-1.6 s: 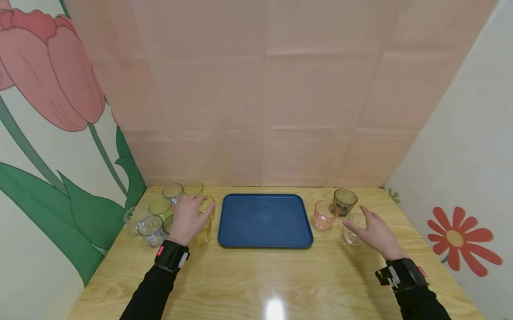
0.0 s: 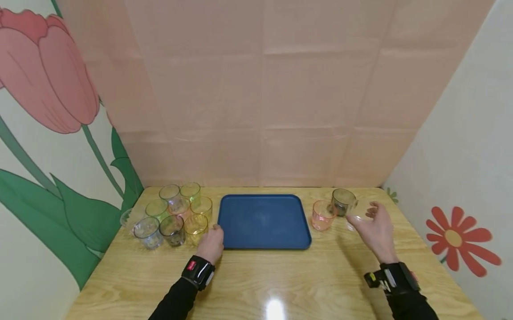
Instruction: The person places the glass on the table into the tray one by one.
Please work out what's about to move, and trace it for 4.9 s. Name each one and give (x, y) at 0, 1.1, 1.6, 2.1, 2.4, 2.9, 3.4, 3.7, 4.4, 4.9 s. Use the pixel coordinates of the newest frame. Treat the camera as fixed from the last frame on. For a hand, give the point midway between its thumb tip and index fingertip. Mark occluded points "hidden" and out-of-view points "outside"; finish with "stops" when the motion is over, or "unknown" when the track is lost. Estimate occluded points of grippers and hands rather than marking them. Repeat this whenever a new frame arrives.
clear glass: (360, 214) (298, 201) (288, 202) (288, 198) stops
right hand: (372, 207) (310, 193) (303, 198) (303, 194) (302, 191) (303, 190) (304, 191) (305, 191) (306, 186) (306, 182)

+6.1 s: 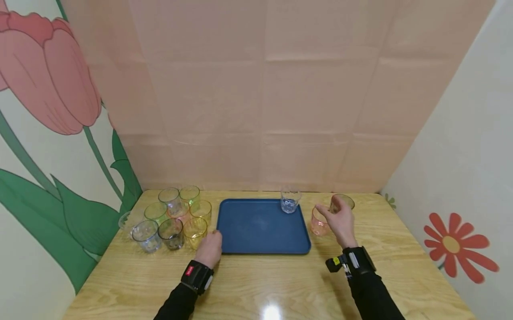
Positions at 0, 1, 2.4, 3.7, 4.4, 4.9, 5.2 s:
pink glass: (321, 220) (320, 221) (308, 215) (295, 217) stops
right hand: (339, 199) (334, 214) (317, 207) (305, 210) (307, 210) (317, 203) (331, 200)

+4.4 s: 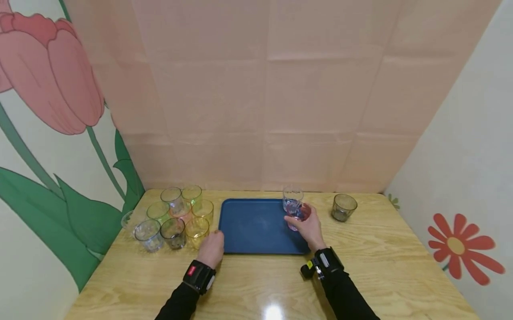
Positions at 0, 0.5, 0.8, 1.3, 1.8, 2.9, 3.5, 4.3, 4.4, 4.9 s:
smoky gray glass: (344, 208) (344, 208) (344, 208) (344, 208) (343, 206) (342, 209) (337, 216) (332, 224) (331, 224) (326, 225)
right hand: (309, 210) (320, 203) (334, 201) (358, 201) (361, 201) (357, 203) (353, 205) (343, 214) (342, 214) (335, 216)

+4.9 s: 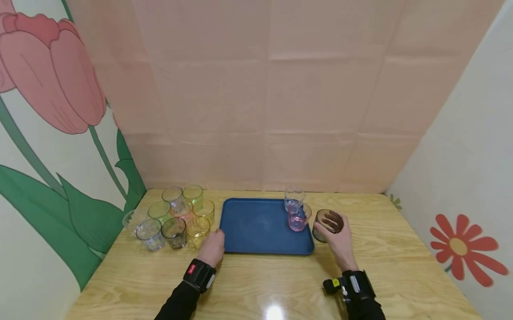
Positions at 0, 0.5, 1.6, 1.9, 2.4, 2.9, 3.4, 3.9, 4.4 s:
smoky gray glass: (327, 225) (318, 230) (307, 234) stops
left hand: (233, 240) (233, 240) (233, 240) (234, 240) (233, 240) (234, 242) (235, 239) (223, 222) (217, 226)
right hand: (336, 216) (326, 222) (316, 232) (316, 233) (317, 232) (336, 221) (327, 237) stops

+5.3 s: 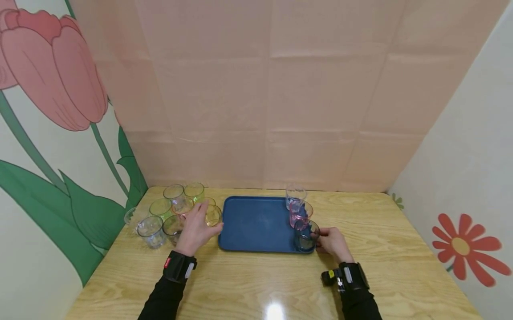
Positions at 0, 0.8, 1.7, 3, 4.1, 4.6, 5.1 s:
yellow glass: (211, 219) (234, 214) (257, 201) (275, 196) stops
left hand: (230, 211) (251, 210) (273, 196) (292, 192) (287, 193) stops

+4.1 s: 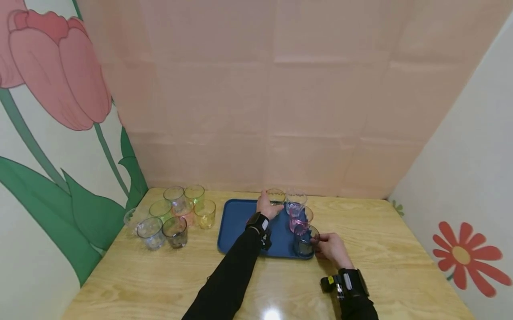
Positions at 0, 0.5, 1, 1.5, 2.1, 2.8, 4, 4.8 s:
left hand: (287, 197) (287, 197) (286, 199) (281, 200) (271, 202) (258, 210) (221, 208) (199, 216)

